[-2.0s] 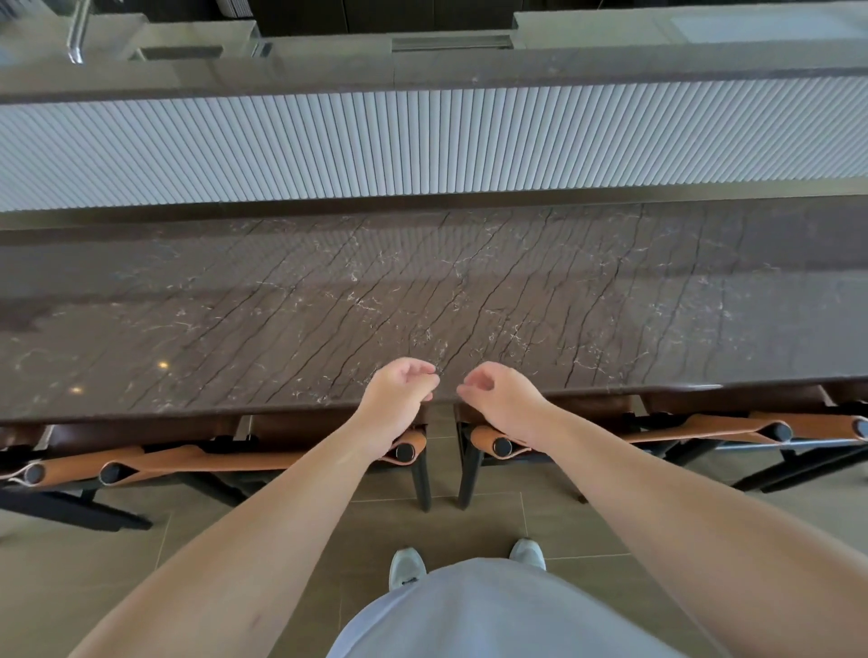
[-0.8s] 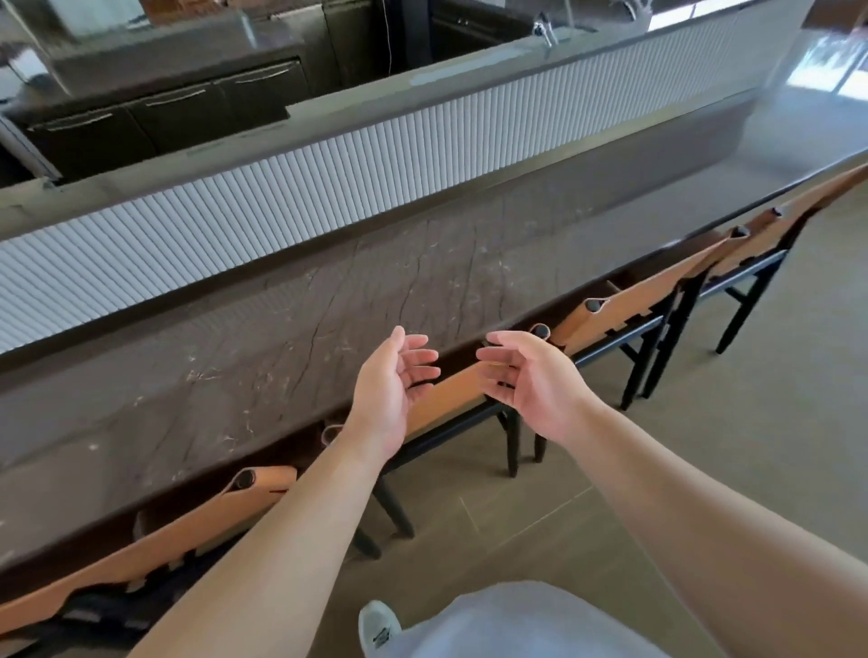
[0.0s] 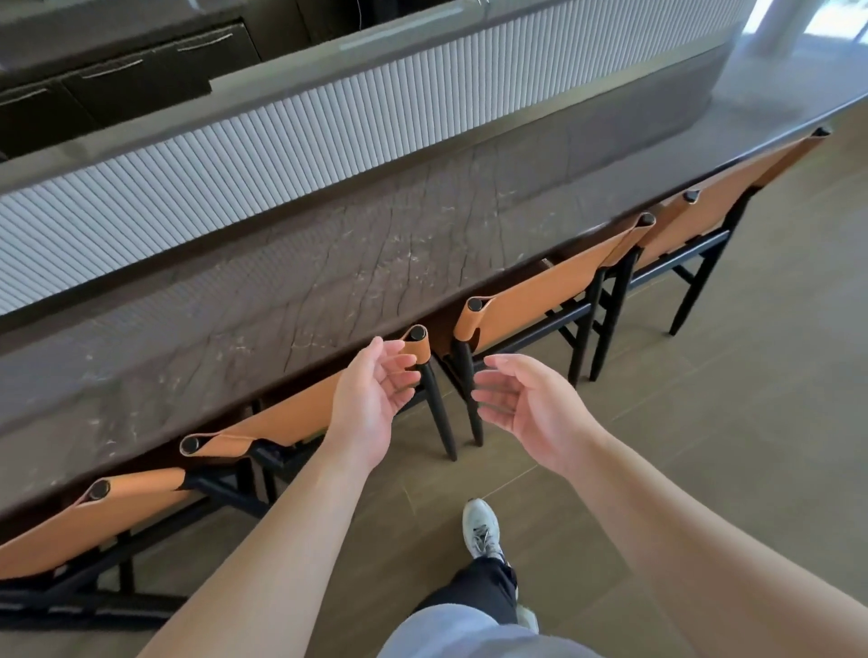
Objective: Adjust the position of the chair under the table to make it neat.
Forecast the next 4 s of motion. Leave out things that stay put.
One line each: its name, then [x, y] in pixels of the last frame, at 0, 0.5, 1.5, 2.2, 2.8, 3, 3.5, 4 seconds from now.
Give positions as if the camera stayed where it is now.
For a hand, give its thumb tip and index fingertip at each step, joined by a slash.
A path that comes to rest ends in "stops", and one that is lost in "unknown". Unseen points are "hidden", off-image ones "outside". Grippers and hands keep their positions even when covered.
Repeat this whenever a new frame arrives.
orange leather chair with black frame: [545, 298] [545, 298] [562, 293] [558, 293] [556, 289] [557, 286] [550, 281] [551, 279]
left hand: [377, 345]/[405, 345] [418, 311]/[417, 298] [453, 350]/[427, 318] [446, 363]/[423, 315] [448, 355]/[424, 307] [450, 358]/[425, 311] [442, 321]/[426, 285] [418, 281]/[413, 264]
right hand: [494, 362]/[482, 361] [485, 282]/[479, 282] [486, 313]/[464, 307] [486, 314]/[466, 313] [472, 316]/[450, 310] [474, 316]/[449, 309] [454, 288]/[450, 286] [458, 266]/[451, 264]

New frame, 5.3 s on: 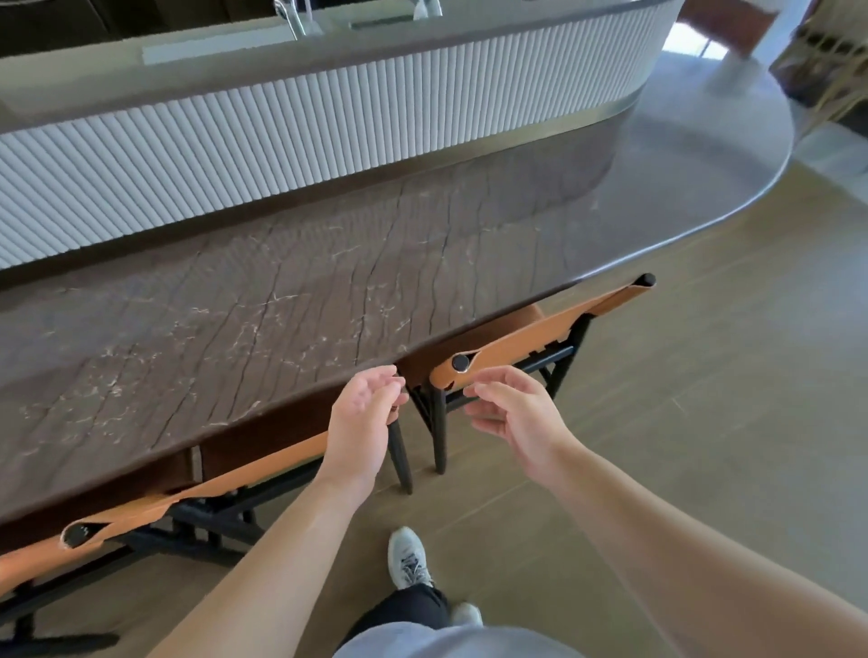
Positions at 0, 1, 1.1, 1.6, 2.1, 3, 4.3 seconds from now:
left hand: [395, 384]/[400, 371] [405, 358]/[393, 342] [414, 372]/[393, 350] [409, 427]/[385, 369] [409, 434]/[381, 371] [407, 428]/[384, 371] [413, 426]/[386, 367]
right hand: [476, 388]/[469, 380] [459, 365]/[449, 353] [461, 370]/[450, 358] [471, 372]/[445, 359] [468, 366]/[448, 361] [451, 379]/[430, 369] [458, 390]/[430, 375]

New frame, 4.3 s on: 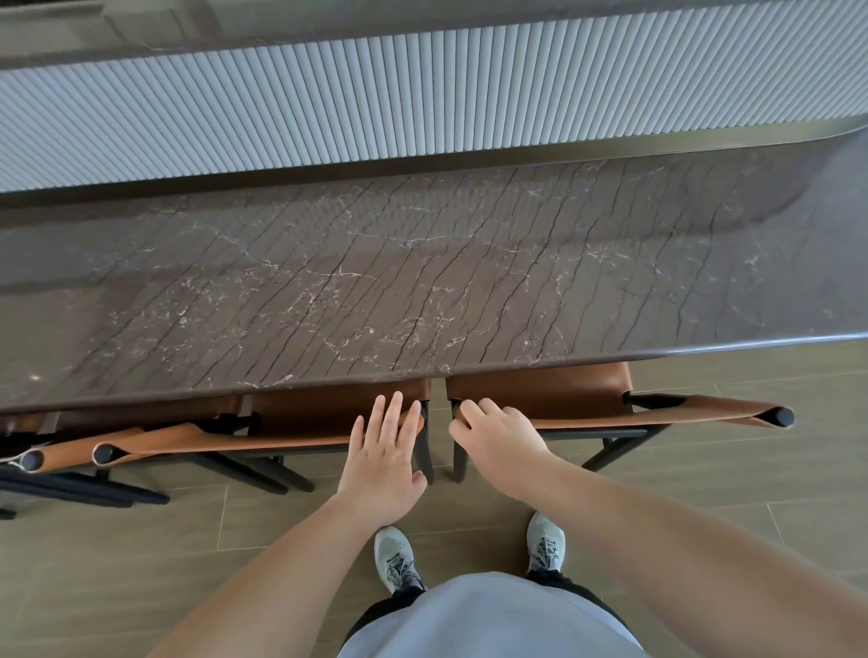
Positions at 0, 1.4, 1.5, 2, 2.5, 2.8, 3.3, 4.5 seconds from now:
orange leather chair with black frame: [610, 421] [641, 436] [641, 436] [641, 436] [641, 436] [641, 436] [641, 436] hidden
left hand: [422, 465]/[411, 397] [705, 308]/[713, 293] [725, 320]/[737, 308] outside outside outside outside outside
right hand: [482, 447]/[456, 419] [817, 339]/[780, 328] [862, 362]/[823, 348] outside outside outside outside outside

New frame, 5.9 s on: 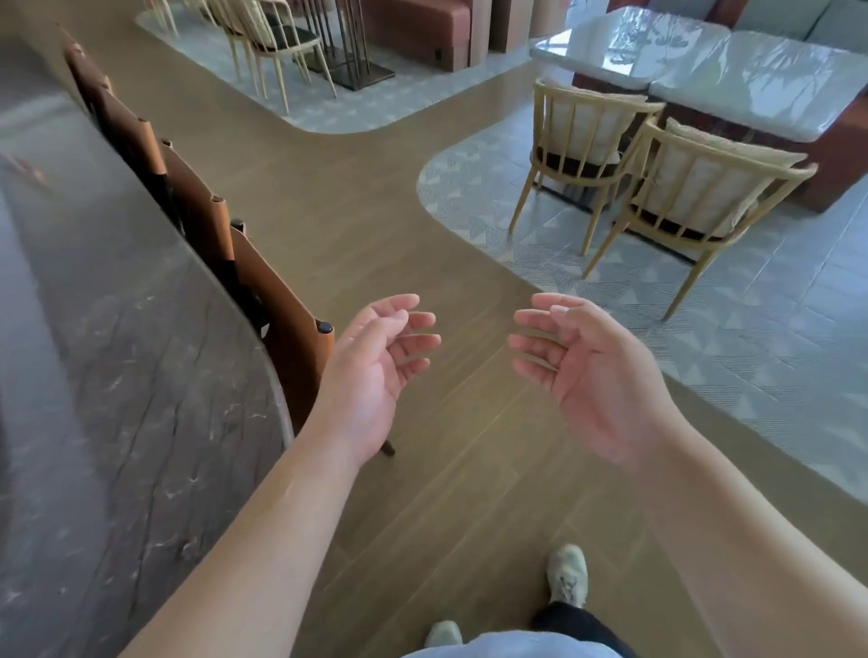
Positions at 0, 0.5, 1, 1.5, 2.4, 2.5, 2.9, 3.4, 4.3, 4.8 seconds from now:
orange leather chair with black frame: [194, 204] [194, 204] [194, 204] [194, 204] [194, 204] [194, 204] [194, 204] [194, 204] [190, 186] [198, 202]
left hand: [402, 318]/[418, 302] [484, 175]/[487, 166] [415, 133]/[415, 130] [314, 70]/[318, 66] [240, 59]/[237, 59] [244, 79]/[237, 77] [212, 84]/[199, 92] [160, 127]/[149, 131] [224, 210]/[219, 218] [239, 223]/[217, 235]
right hand: [554, 315]/[532, 300] [572, 158]/[558, 152] [481, 110]/[471, 109] [360, 54]/[353, 48] [257, 52]/[247, 50] [254, 55]/[245, 55] [227, 68]/[221, 71] [173, 101]/[167, 102] [212, 189]/[203, 202] [222, 208]/[212, 220]

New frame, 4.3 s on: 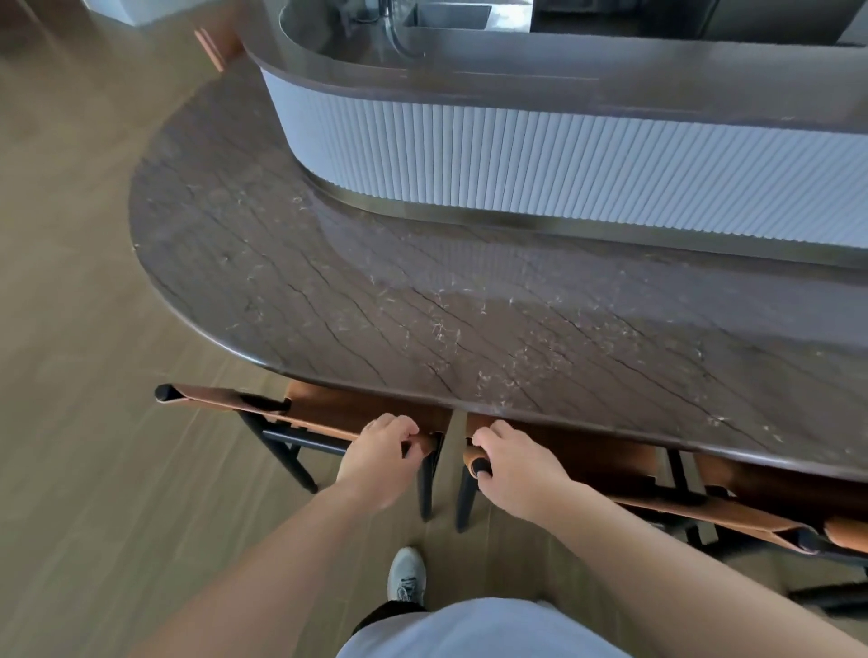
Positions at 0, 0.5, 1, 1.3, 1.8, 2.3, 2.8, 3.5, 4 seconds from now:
orange leather chair with black frame: [631, 495] [610, 493] [613, 495] [615, 493] [610, 488] [608, 488] [617, 506] stops
left hand: [416, 443]/[417, 432] [412, 460]/[424, 424] [419, 453]/[434, 410] [420, 457]/[437, 413] [420, 458]/[441, 417] [420, 458]/[445, 418] [453, 436]/[460, 404] [706, 585]/[717, 564] outside
right hand: [477, 463]/[472, 438] [482, 472]/[469, 444] [481, 477]/[475, 461] [485, 478]/[476, 458] [480, 469]/[471, 449] [477, 471]/[469, 451] [485, 452]/[487, 441] [811, 644]/[795, 619] outside

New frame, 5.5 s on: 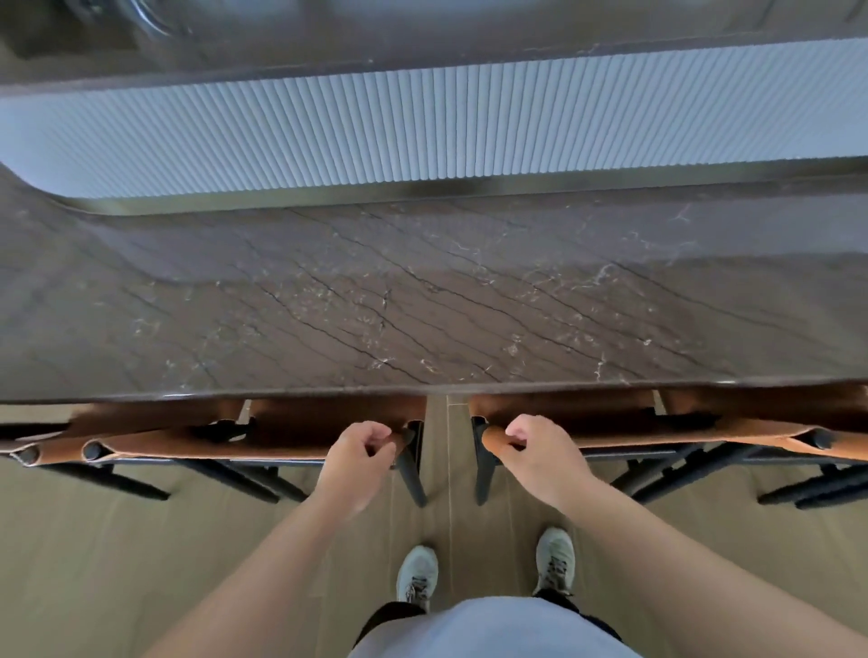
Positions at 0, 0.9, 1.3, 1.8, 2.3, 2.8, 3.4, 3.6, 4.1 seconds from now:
orange leather chair with black frame: [651, 437] [652, 435] [648, 434] [629, 440] [624, 440] [612, 454] stops
left hand: [391, 444]/[391, 431] [380, 455]/[378, 445] [387, 448]/[385, 441] [390, 449]/[393, 431] [417, 404]/[416, 396] [383, 381]/[403, 377] [537, 447]/[555, 444] [684, 503]/[702, 503] outside
right hand: [500, 440]/[503, 432] [506, 460]/[507, 443] [509, 461]/[507, 447] [495, 475]/[492, 455] [457, 455]/[464, 423] [466, 405]/[460, 401] [649, 484]/[632, 473] [824, 561]/[798, 542] outside

